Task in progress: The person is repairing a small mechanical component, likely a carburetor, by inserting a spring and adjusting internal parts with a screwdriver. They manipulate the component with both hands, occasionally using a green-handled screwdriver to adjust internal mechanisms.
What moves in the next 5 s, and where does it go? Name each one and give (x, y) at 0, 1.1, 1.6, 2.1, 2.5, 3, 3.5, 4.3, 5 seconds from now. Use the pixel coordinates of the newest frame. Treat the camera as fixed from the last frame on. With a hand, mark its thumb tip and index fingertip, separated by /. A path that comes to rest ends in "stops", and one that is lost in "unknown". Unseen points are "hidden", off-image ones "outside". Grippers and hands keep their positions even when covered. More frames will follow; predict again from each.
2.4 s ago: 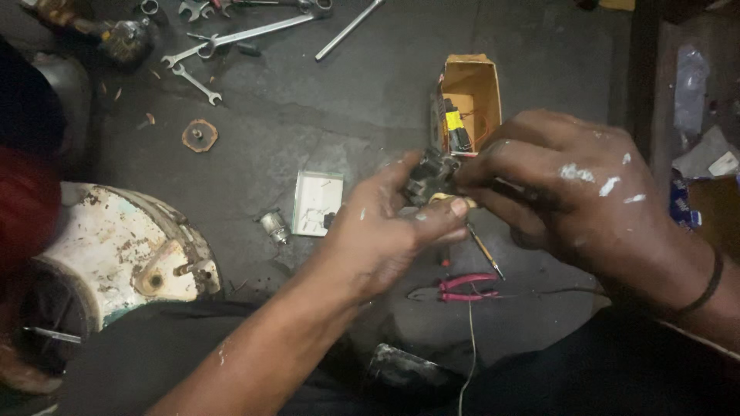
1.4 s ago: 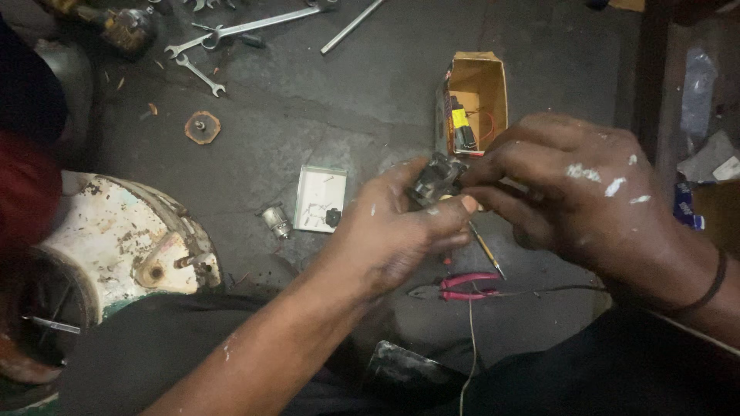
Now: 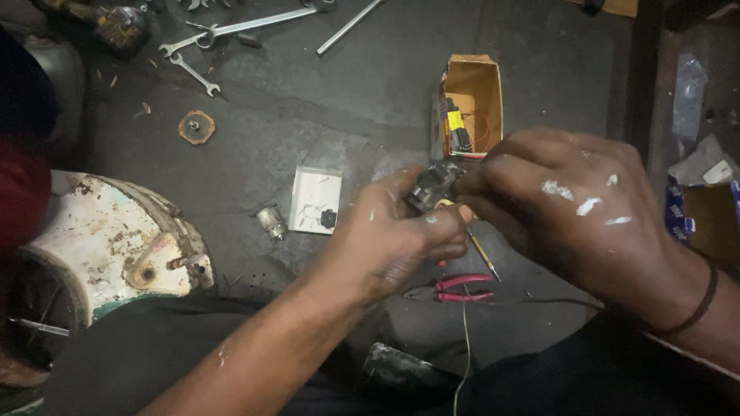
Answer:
black pump housing with beige valve insert: (436, 190) (435, 193) (436, 194) (436, 193) (437, 187) (439, 187) (438, 180) (442, 179) (435, 173)
left hand: (467, 213)/(463, 191) (461, 219)/(450, 194) (465, 221)/(451, 189) (457, 218)/(450, 181) (460, 207)/(444, 165) (447, 179)/(435, 178) (448, 195)/(435, 157) (452, 202)/(451, 150) (444, 191)/(432, 149)
right hand: (465, 211)/(473, 180) (468, 208)/(488, 180) (464, 214)/(483, 188) (471, 202)/(486, 179) (493, 185)/(487, 171) (455, 211)/(465, 189) (467, 195)/(481, 180) (461, 190)/(494, 186) (473, 207)/(471, 179)

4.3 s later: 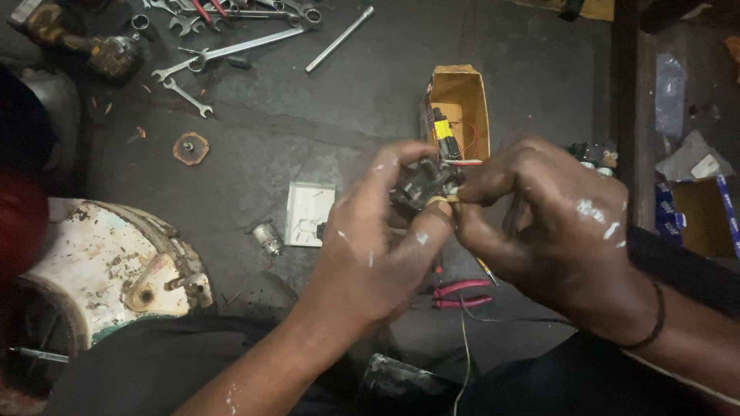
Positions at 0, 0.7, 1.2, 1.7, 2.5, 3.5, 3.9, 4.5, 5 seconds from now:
left hand: (439, 211)/(435, 160) (431, 200)/(418, 159) (428, 185)/(404, 145) (430, 185)/(408, 145) (441, 199)/(414, 138) (448, 207)/(420, 141) (443, 205)/(416, 143) (448, 208)/(420, 142) (451, 216)/(428, 147)
right hand: (448, 198)/(477, 193) (461, 214)/(457, 187) (448, 214)/(443, 190) (466, 192)/(459, 168) (449, 196)/(464, 180) (454, 196)/(477, 183) (457, 195)/(481, 185) (452, 212)/(466, 186) (457, 216)/(478, 194)

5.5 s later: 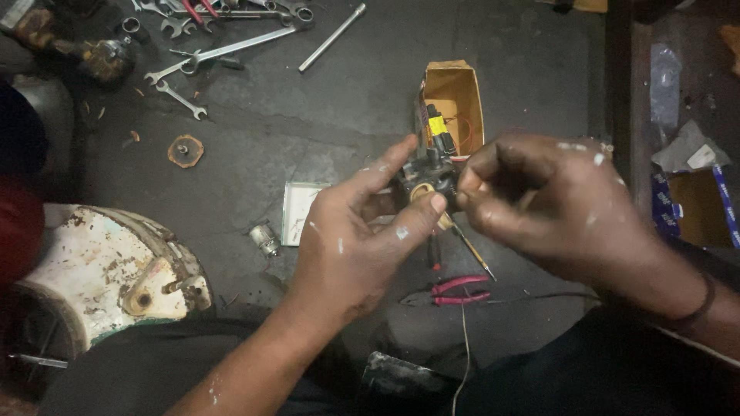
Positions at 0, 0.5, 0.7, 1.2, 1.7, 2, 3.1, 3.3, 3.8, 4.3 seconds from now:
right hand: (471, 206)/(476, 193) (453, 203)/(464, 184) (449, 206)/(467, 184) (449, 207)/(469, 187) (442, 206)/(449, 180) (446, 206)/(455, 185) (442, 207)/(446, 184) (442, 215)/(453, 191) (442, 215)/(458, 194) (450, 202)/(456, 186)

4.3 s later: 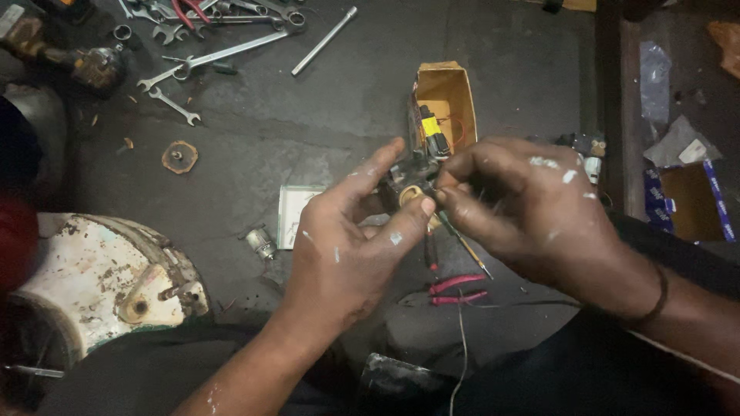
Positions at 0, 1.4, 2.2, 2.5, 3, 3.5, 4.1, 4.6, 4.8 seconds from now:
left hand: (424, 203)/(399, 143) (424, 212)/(402, 153) (416, 216)/(400, 157) (419, 220)/(400, 163) (424, 215)/(406, 154) (429, 216)/(408, 156) stops
right hand: (444, 202)/(450, 185) (431, 207)/(452, 189) (421, 209)/(429, 188) (426, 217)/(436, 197) (433, 204)/(447, 191) (439, 202)/(458, 192) (440, 200)/(454, 192) stops

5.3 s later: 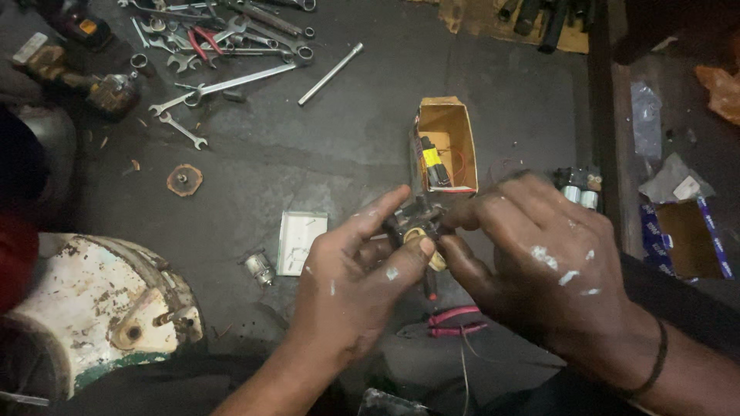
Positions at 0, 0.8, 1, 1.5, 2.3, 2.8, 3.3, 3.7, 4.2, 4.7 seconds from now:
left hand: (421, 249)/(404, 197) (420, 243)/(404, 201) (421, 240)/(408, 197) (419, 239)/(405, 200) (415, 237)/(401, 203) (409, 239)/(402, 197) (413, 238)/(404, 196) (414, 239)/(408, 202) (409, 251)/(410, 213) (382, 225)/(389, 194)
right hand: (447, 240)/(463, 225) (447, 261)/(448, 227) (448, 264)/(448, 225) (451, 260)/(450, 223) (426, 272)/(451, 250) (443, 253)/(460, 244) (447, 249)/(466, 243) (454, 248)/(469, 248) (456, 257)/(447, 232) (451, 202)/(450, 203)

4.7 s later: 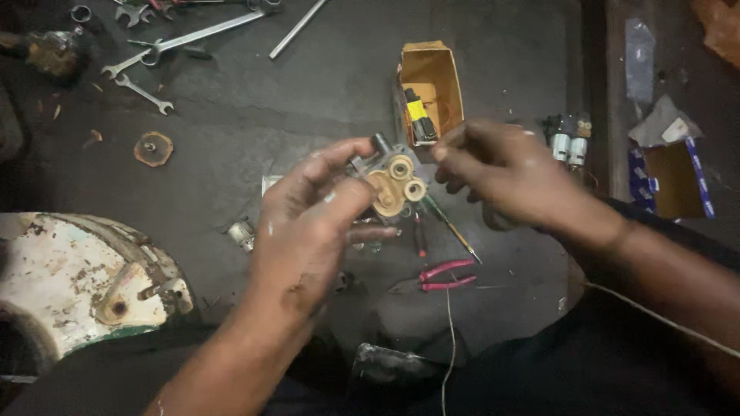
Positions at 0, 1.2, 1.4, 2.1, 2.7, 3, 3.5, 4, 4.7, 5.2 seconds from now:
black pump housing with beige valve insert: (394, 181) (398, 190) (381, 183) (414, 174) (391, 195) (384, 194) (413, 196) (425, 187) (435, 197) (433, 186)
small whitish valve piece with spring: hidden hidden hidden hidden (453, 140) (432, 178) (434, 188) (454, 187) (457, 191) (450, 182)
left hand: (366, 178)/(372, 147) (388, 180)/(379, 165) (412, 163)/(380, 162) (452, 179)/(436, 138) (422, 197)/(378, 169) (406, 196)/(389, 178) (391, 190)/(399, 167) (414, 189)/(410, 157) (420, 168)/(407, 166) (423, 151)/(401, 138)
right hand: (439, 154)/(437, 157) (377, 221)/(372, 192) (380, 191)/(382, 168) outside (462, 155)/(445, 139) (442, 192)/(416, 177) (446, 208)/(425, 192) (481, 194)/(462, 185) (475, 186)/(466, 190) (478, 180)/(469, 176)

